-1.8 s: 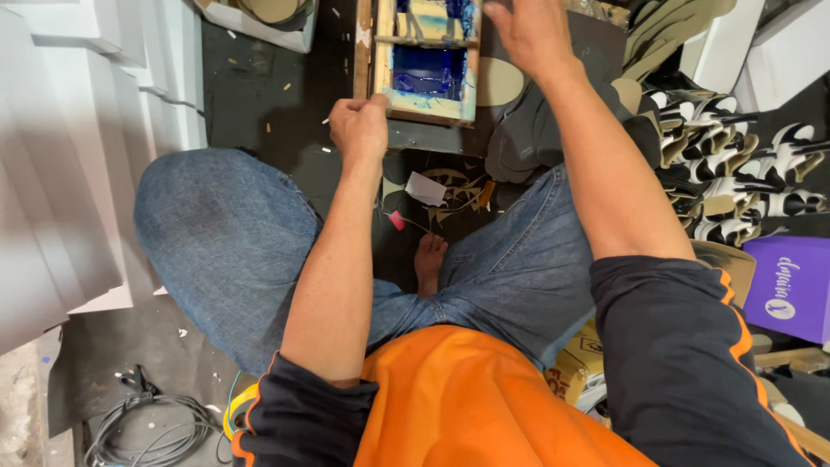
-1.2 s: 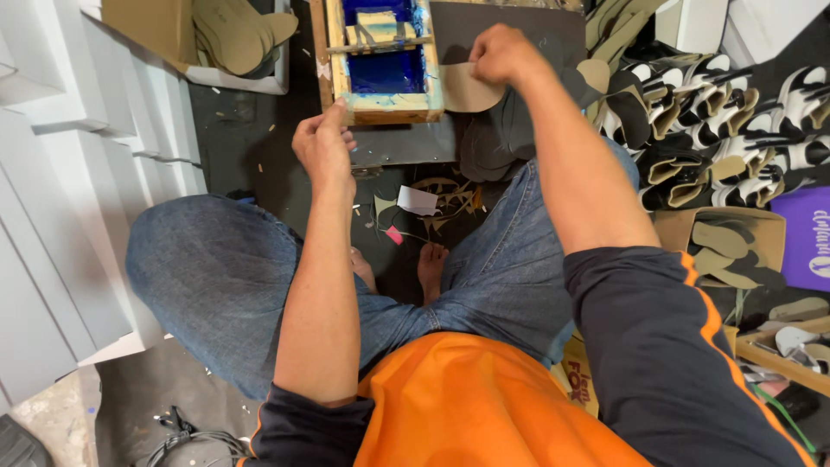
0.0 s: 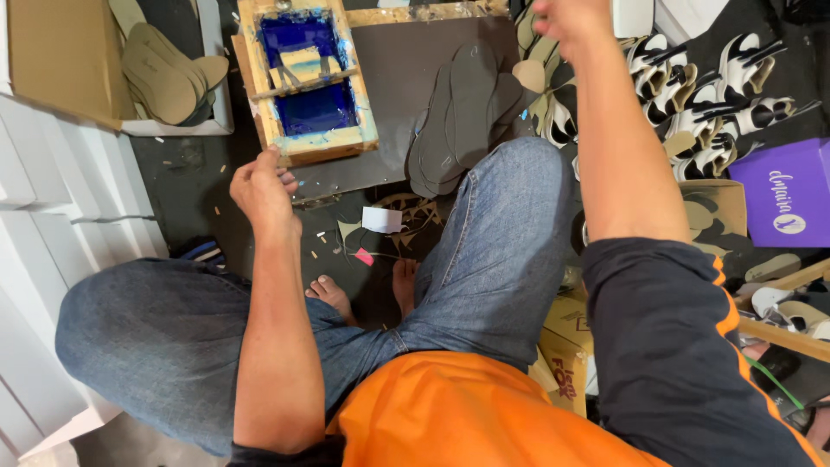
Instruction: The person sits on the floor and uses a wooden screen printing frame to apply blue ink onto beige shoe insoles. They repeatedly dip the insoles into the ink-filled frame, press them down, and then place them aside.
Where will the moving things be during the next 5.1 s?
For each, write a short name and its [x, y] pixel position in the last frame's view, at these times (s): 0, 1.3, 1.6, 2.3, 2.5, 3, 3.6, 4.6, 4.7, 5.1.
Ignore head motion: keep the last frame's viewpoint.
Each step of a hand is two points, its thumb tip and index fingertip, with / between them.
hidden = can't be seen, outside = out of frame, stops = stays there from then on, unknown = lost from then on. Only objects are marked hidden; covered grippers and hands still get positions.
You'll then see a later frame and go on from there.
wooden screen printing frame: [307, 78] [310, 95] [323, 119] [321, 124] [322, 123] [320, 107] [315, 97] [317, 109] [314, 98] [306, 99]
wooden squeegee: [303, 73] [303, 73] hidden hidden hidden [312, 88] [317, 91] [348, 115] [338, 109] [300, 54]
beige insole: [472, 104] hidden [396, 105] [397, 110] [398, 111] [382, 116] [355, 126] stops
left hand: [270, 147]/[273, 161] [267, 140]/[270, 153] [264, 131]/[268, 144] [263, 129]/[266, 142] [264, 129]/[264, 141] [286, 155]/[288, 159] [295, 165]/[298, 175] stops

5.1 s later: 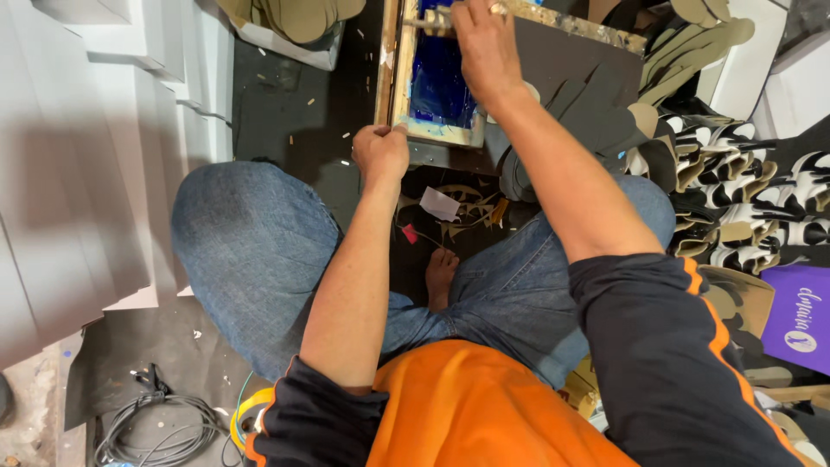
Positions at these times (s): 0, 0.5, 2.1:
wooden screen printing frame: [441, 65] [456, 59] [467, 39]
left hand: [401, 124]/[397, 136] [410, 97]/[392, 115] [406, 94]/[397, 109]
right hand: [484, 40]/[451, 9] [517, 83]/[530, 50] unknown

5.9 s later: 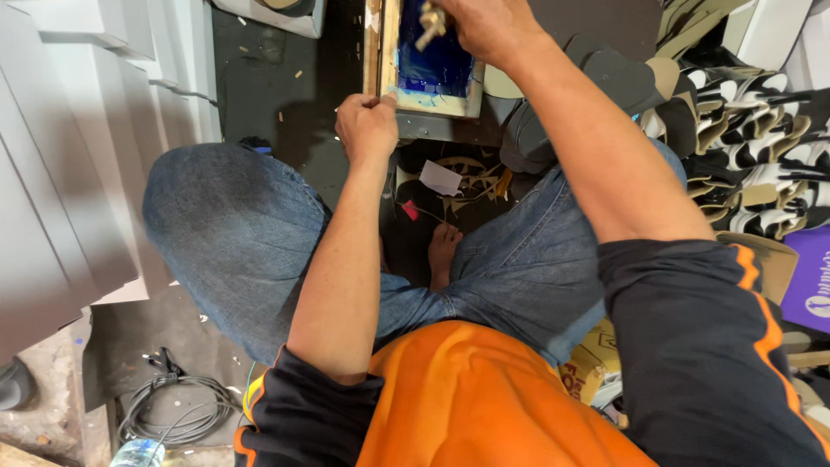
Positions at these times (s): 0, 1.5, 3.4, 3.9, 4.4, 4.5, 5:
wooden screen printing frame: [433, 47] [430, 40] outside [449, 4] [451, 12] [453, 19] [463, 61]
wooden squeegee: [437, 21] outside outside outside outside hidden hidden
beige insole: hidden hidden [600, 107] [568, 107] [603, 89] [587, 86] [523, 74]
left hand: [391, 95]/[386, 109] [389, 96]/[385, 110] [390, 66]/[385, 85] [389, 61]/[383, 78] [393, 58]/[386, 77] [393, 55]/[387, 74] [405, 47]/[403, 61]
right hand: [469, 23]/[438, 14] [458, 16]/outside unknown

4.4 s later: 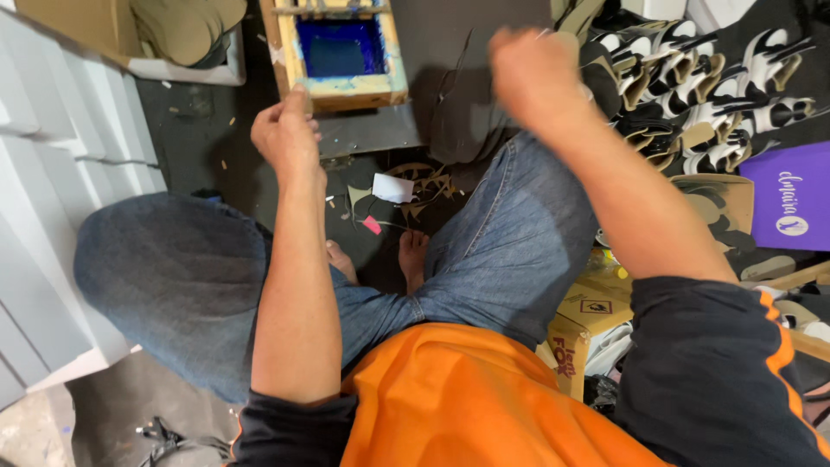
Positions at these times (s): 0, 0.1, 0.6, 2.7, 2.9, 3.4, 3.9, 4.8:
wooden screen printing frame: [340, 34] [341, 40] [360, 75] [343, 68] [342, 63] [346, 65] [338, 55] [345, 27]
wooden squeegee: [333, 6] hidden hidden [336, 56] [350, 73] [370, 69] [360, 47] [340, 2]
beige insole: [499, 71] [486, 72] [433, 74] [409, 92] [409, 92] [409, 92] [409, 92] [438, 62]
left hand: [297, 87]/[298, 106] [295, 84]/[297, 103] [298, 74]/[306, 88] [317, 120]/[322, 137] [316, 118]/[321, 136] [318, 121]/[320, 136] [319, 122]/[320, 142] [306, 89]/[303, 109]
right hand: [522, 66]/[517, 65] [584, 24]/[566, 36] [464, 61]/[454, 60] [357, 47]/[337, 49] [332, 62]/[332, 68] [368, 61]/[368, 79] unknown

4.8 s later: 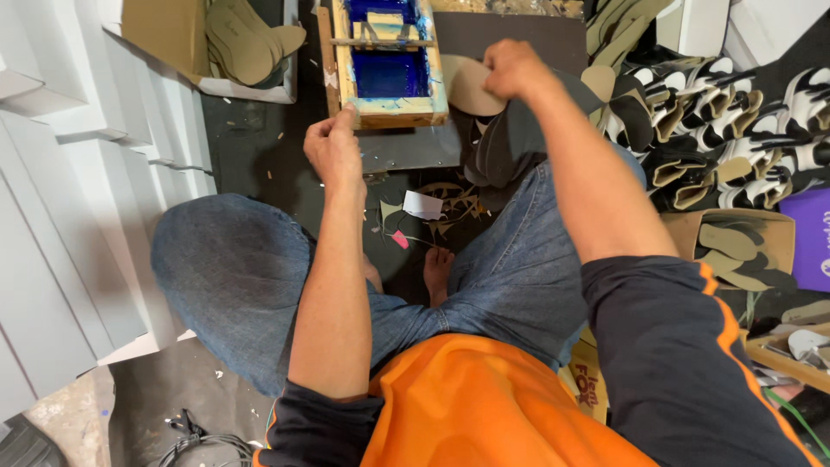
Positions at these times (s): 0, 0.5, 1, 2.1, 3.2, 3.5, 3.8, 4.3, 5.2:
wooden screen printing frame: [388, 52] [390, 39] [396, 37] [391, 56] hidden hidden [392, 126] [403, 54] [403, 54]
beige insole: [471, 86] [531, 26] hidden hidden hidden hidden hidden hidden hidden
beige insole: hidden hidden [513, 118] [491, 128] [439, 138] [427, 141] [444, 175] [466, 118] [433, 105]
left hand: [348, 105]/[344, 123] [347, 107]/[342, 125] [347, 107]/[344, 122] [357, 107]/[350, 121] [359, 121]/[352, 122] [371, 124]/[346, 111] [364, 144]/[350, 128] [434, 116]/[423, 101] [417, 104]/[414, 98]
right hand: [486, 85]/[491, 78] [561, 60]/[562, 57] outside [531, 123]/[506, 126] unknown

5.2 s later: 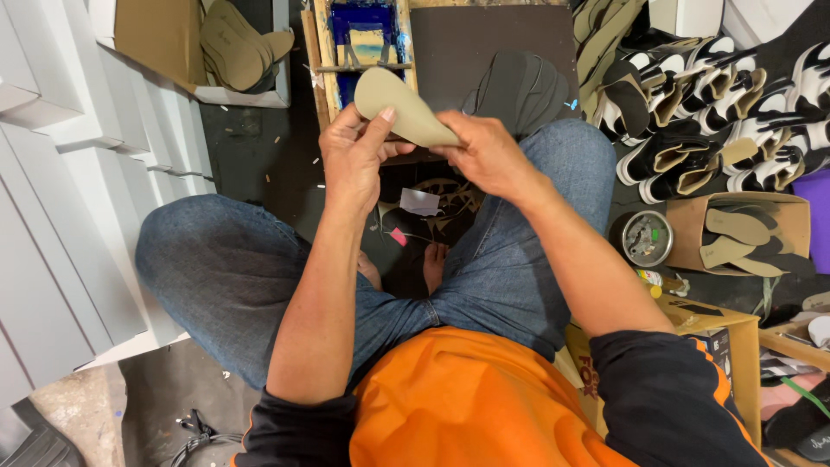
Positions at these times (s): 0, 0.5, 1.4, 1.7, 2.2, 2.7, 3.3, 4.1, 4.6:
wooden screen printing frame: [367, 54] [367, 54] [374, 74] [372, 75] [371, 76] [369, 86] [355, 78] [351, 76] [341, 76]
wooden squeegee: [366, 52] [366, 52] [366, 52] [366, 52] [366, 52] [366, 52] [320, 55] [328, 72] [307, 51]
beige insole: [405, 110] [474, 54] [439, 89] stops
left hand: [390, 110]/[388, 104] [309, 117]/[301, 119] [322, 100]/[320, 100] [321, 101]/[320, 103] [325, 109]/[323, 111] [338, 141]/[335, 138] [340, 141]/[335, 139] [339, 140]/[336, 138] [337, 145]/[341, 142]
right hand: [435, 150]/[427, 129] [514, 58]/[515, 36] [444, 75]/[448, 57] [439, 74]/[435, 62] unknown

